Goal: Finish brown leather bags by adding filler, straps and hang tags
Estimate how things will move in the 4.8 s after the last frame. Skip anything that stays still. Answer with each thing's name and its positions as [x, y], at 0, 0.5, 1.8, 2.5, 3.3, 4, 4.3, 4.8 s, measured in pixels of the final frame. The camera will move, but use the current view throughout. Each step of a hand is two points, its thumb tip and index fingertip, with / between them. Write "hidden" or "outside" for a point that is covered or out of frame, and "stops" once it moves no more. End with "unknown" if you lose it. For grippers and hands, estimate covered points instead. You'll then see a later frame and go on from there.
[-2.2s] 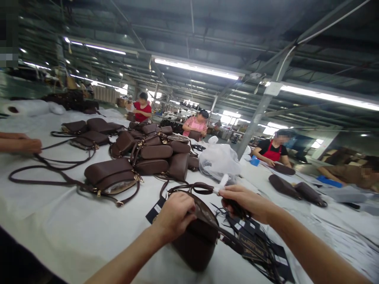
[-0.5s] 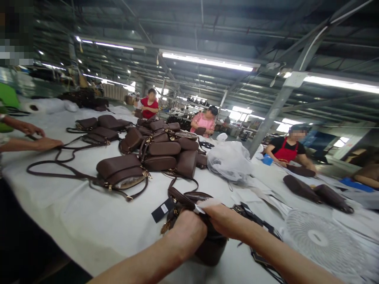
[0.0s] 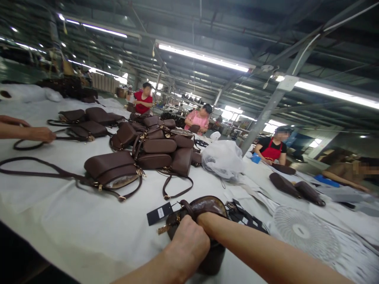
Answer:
brown leather bag: [204, 235] [206, 238] [212, 240] [210, 246] [223, 265] [227, 277] [213, 270] [212, 266]
left hand: [198, 241]/[197, 249] [198, 224]/[201, 223] [224, 235]/[228, 233] [230, 241]/[228, 243] [218, 219]/[217, 229] [213, 223]/[215, 222] [204, 218]/[209, 215] [192, 225]/[197, 213]

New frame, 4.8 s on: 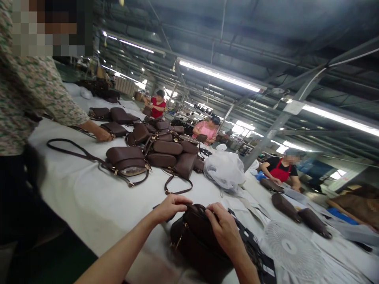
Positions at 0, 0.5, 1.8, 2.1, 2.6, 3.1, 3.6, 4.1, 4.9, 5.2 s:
brown leather bag: [198, 243] [199, 245] [206, 246] [206, 243] [203, 245] [218, 266] [226, 274] [222, 266] [211, 256] [209, 259]
left hand: [187, 211]/[193, 204] [186, 212]/[189, 210] [195, 213]/[199, 216] [196, 213]/[196, 214] [196, 216]/[198, 218] [217, 245]/[217, 245] [222, 273]/[226, 263] [219, 252]/[230, 246] [215, 245]/[220, 246] [205, 240]/[212, 235]
right hand: [207, 209]/[206, 216] [202, 210]/[201, 210] [204, 213]/[200, 207] [199, 207]/[198, 202] [219, 243]/[219, 233] [238, 228]/[236, 238] [240, 235]/[240, 238] [238, 234]/[238, 234] [228, 236]/[228, 235] [222, 233]/[222, 233]

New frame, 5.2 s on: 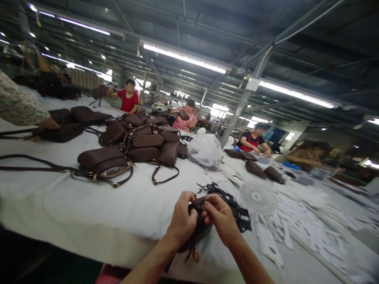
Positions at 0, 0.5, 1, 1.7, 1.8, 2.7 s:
brown leather bag: [197, 226] [195, 225] [185, 227] [187, 227] [188, 227] [191, 227]
left hand: [192, 213]/[196, 207] [201, 224]/[197, 208] [186, 218]/[195, 200] [186, 224]/[195, 203] [187, 222]/[194, 203] [193, 212]/[197, 204]
right hand: [203, 203]/[205, 202] [203, 204]/[205, 204] [195, 202]/[197, 202] [200, 203]/[201, 203] [200, 202]/[200, 203] [198, 204]/[198, 205]

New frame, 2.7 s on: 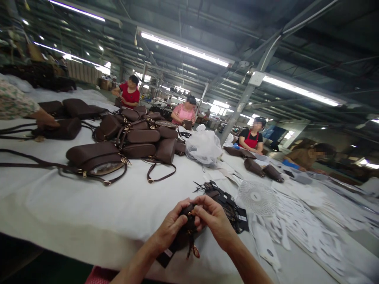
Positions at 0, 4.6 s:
brown leather bag: [185, 230] [341, 206]
brown leather bag: [95, 159] [159, 218]
left hand: [187, 215]/[193, 204] [167, 190]/[161, 194]
right hand: [193, 206]/[193, 207] [178, 238]/[195, 209]

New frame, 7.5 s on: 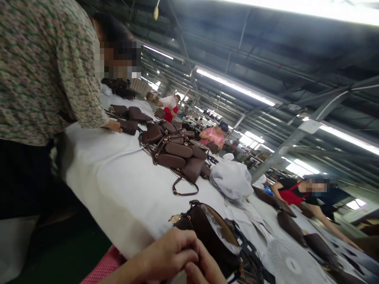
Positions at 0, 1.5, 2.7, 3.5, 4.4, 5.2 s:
brown leather bag: [212, 237] [203, 247] [195, 214] [194, 216] [206, 244] [207, 242]
black hang tag with white label: hidden [208, 233] hidden hidden [195, 227] [194, 225]
left hand: [191, 259]/[198, 265] [194, 204]/[192, 205] [188, 213]/[192, 203] [190, 200]/[194, 198] [188, 204]/[189, 203] [186, 201]/[184, 203]
right hand: [187, 268]/[183, 240] [199, 205]/[200, 209] [199, 208]/[193, 207] [191, 200]/[187, 202] stops

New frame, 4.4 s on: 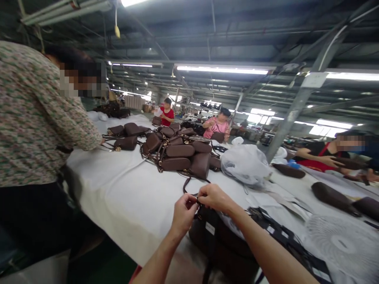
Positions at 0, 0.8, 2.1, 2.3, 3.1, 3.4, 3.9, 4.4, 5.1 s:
brown leather bag: [222, 245] [222, 243] [213, 233] [222, 242] [224, 242] [225, 243] [224, 243] [225, 242] [228, 232]
black hang tag with white label: [210, 228] [208, 226] [200, 224] [203, 225] [202, 224] [202, 224] [202, 223] [203, 225] [192, 229]
left hand: [197, 205]/[197, 204] [194, 202]/[193, 205] [194, 203]/[194, 204] [193, 199]/[192, 199] [198, 198]/[200, 199] [199, 199]/[200, 200] [197, 200]/[198, 197] [197, 199]/[193, 196] [192, 196]/[189, 194]
right hand: [201, 200]/[198, 204] [201, 198]/[197, 202] [202, 197]/[199, 202] [204, 196]/[200, 200] [203, 196]/[201, 200] [205, 196]/[201, 199] [205, 195]/[200, 199] [204, 198]/[201, 201] [199, 228]/[193, 223]

